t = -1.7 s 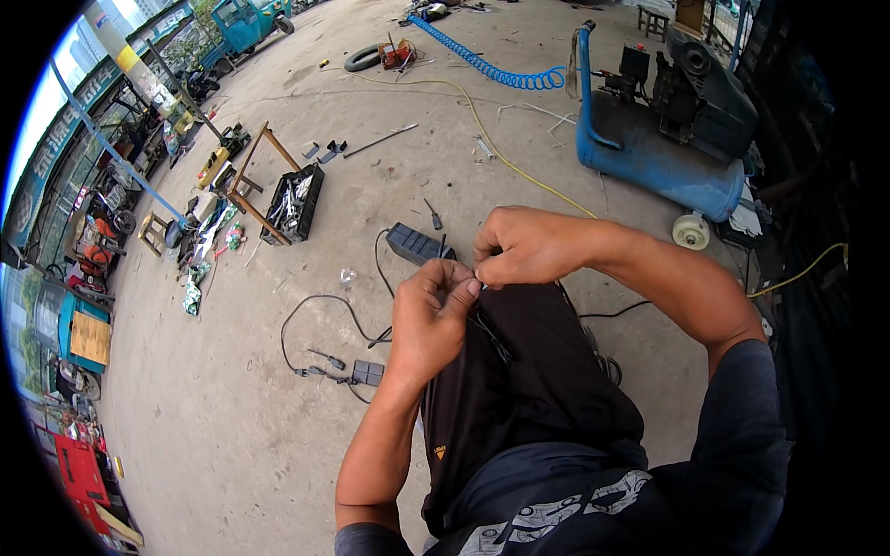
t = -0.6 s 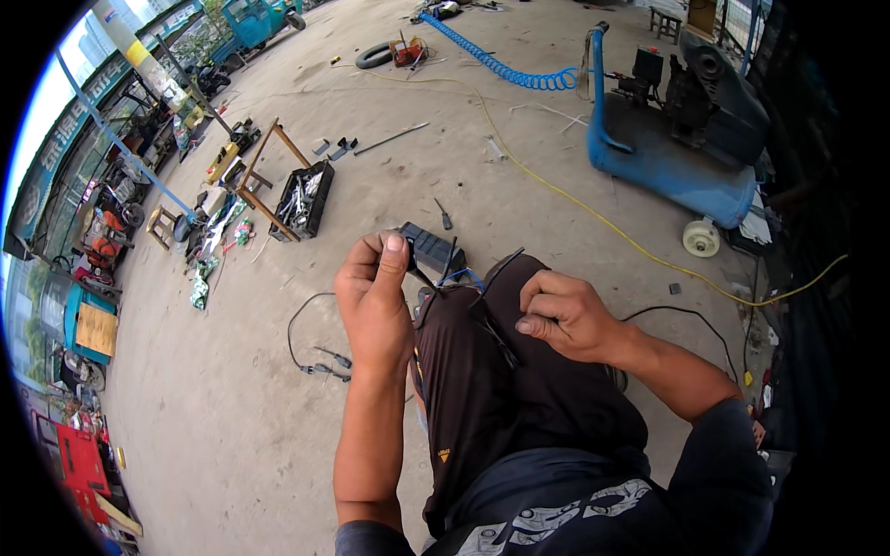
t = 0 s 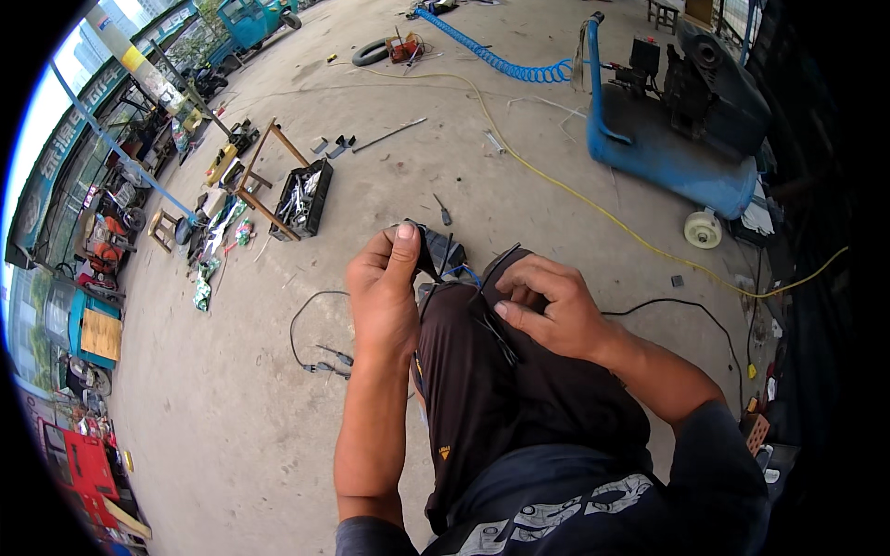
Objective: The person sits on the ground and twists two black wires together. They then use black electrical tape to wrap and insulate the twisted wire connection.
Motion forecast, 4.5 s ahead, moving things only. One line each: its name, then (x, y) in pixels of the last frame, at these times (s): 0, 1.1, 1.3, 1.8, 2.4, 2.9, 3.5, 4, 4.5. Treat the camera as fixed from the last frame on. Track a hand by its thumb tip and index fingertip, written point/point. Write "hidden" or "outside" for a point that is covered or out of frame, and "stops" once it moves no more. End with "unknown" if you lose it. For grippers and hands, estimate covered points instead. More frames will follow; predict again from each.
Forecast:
black cable with spliced wires: (466, 284) (466, 284) (466, 284) (466, 278) (462, 292) (467, 291) (459, 295) stops
strip of black electrical tape: (424, 256) (455, 249) (466, 276) (478, 226) (477, 250) (481, 247) (472, 274) (469, 271) (465, 264)
left hand: (408, 223)/(424, 245) (423, 197)/(418, 180) (416, 202)/(420, 196) (454, 272)/(452, 262) (446, 292)/(442, 293) (445, 288)/(441, 288) (435, 295)/(443, 282) (444, 304)/(449, 296) (447, 301)/(438, 306)
right hand: (500, 314)/(503, 292) (464, 292)/(473, 291) (469, 279)/(475, 281) (477, 221)/(476, 232) (473, 252)/(477, 261) (477, 247)/(480, 255) (472, 277)/(482, 284) (467, 268)/(473, 281) (463, 258)/(463, 271)

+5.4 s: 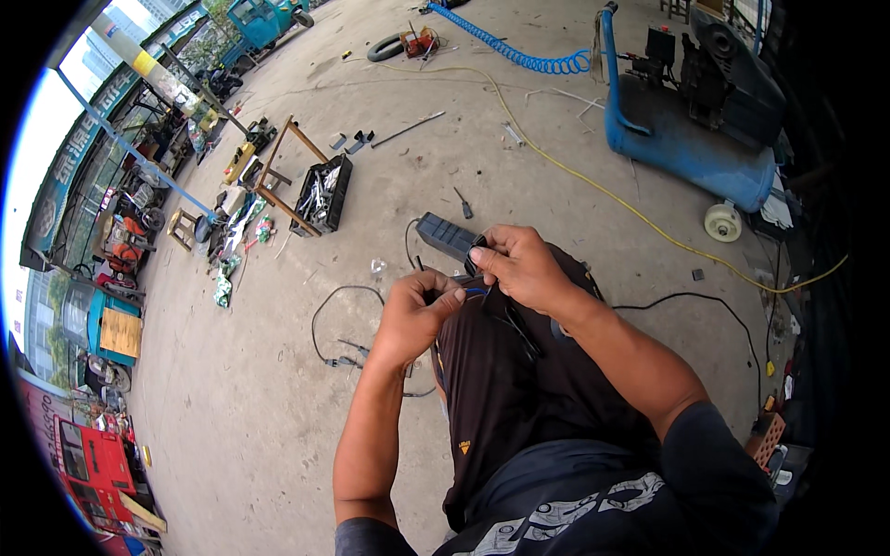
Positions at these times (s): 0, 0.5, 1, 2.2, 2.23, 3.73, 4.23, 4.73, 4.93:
black cable with spliced wires: (473, 291) (469, 286) (471, 286) (472, 282) (471, 282) (466, 273) stops
strip of black electrical tape: (474, 256) (467, 260) (467, 260) (462, 266) (462, 265) (456, 262) (456, 263) (455, 255) (451, 257)
left hand: (461, 291)/(457, 296) (452, 285)/(447, 288) (454, 284)/(451, 283) (456, 276)/(455, 272) (456, 275)/(454, 272) (455, 262)/(444, 277) (453, 263)/(444, 277) (451, 267)/(446, 278) (453, 268)/(453, 275)
right hand: (472, 254)/(479, 263) (465, 261)/(475, 266) (465, 262)/(476, 269) (460, 254)/(468, 266) (459, 254)/(468, 265) (460, 255)/(464, 231) (461, 252)/(463, 233) (456, 239)/(458, 223) (452, 239)/(455, 220)

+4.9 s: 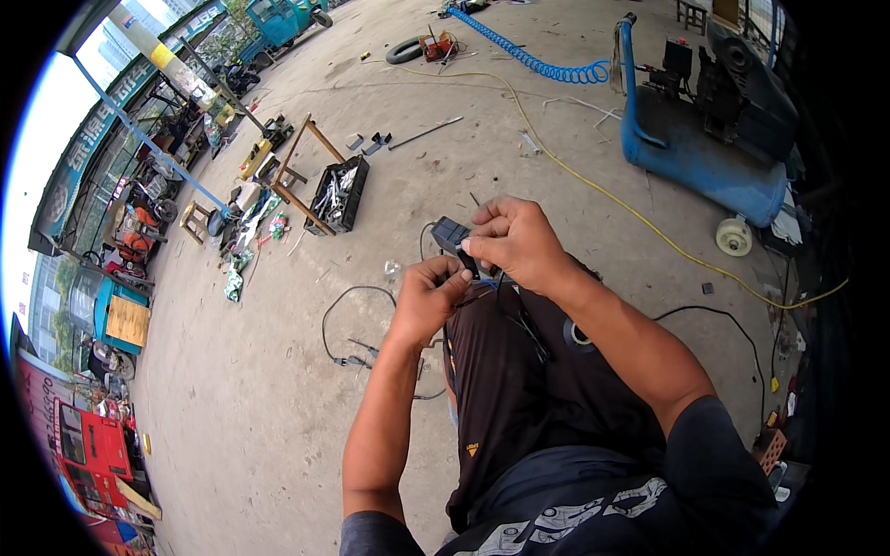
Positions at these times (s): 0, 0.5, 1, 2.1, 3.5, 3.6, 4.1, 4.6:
black cable with spliced wires: (480, 282) (464, 287) (444, 292) (469, 289) stops
strip of black electrical tape: (469, 261) (458, 265) hidden (465, 292) stops
left hand: (470, 272)/(470, 279) (458, 272)/(467, 269) (457, 263)/(470, 266) (462, 288)/(464, 272) (458, 279)/(455, 271) (457, 279)/(455, 268) (457, 284)/(451, 280) (446, 276)/(441, 274)
right hand: (471, 243)/(474, 225) (465, 252)/(470, 233) (458, 297)/(463, 279) (476, 294)/(476, 286) (475, 308)/(477, 277) stops

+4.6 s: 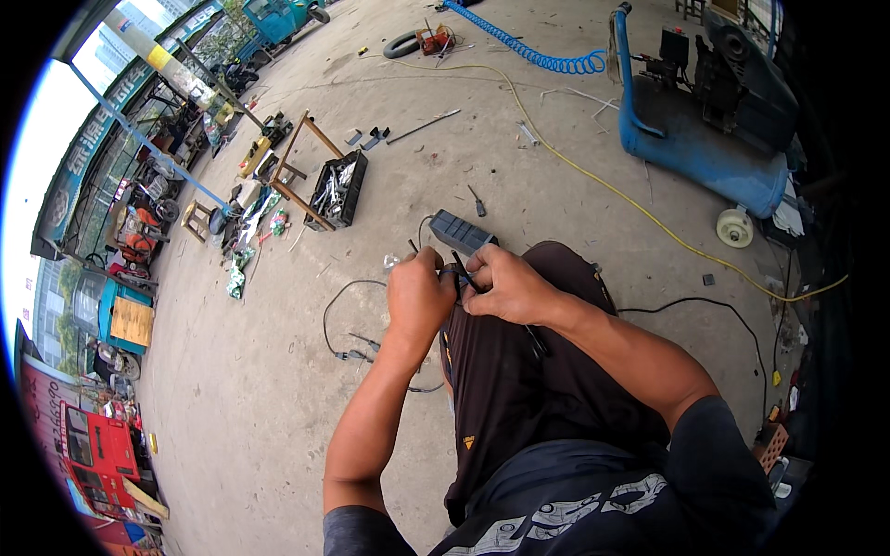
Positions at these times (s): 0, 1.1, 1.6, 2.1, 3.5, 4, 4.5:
strip of black electrical tape: (458, 288) (457, 301) (456, 277) (455, 275) (450, 265) (457, 275) (458, 291)
left hand: (441, 269)/(436, 267) (444, 283)/(433, 269) (451, 285)/(439, 273) (448, 259)/(451, 281) (458, 275)/(452, 271) (452, 284)/(448, 289) (454, 266)/(444, 252)
right hand: (465, 300)/(473, 272) (465, 288)/(471, 273) (464, 278)/(465, 262) (468, 277)/(472, 257) (465, 268)/(472, 282) stops

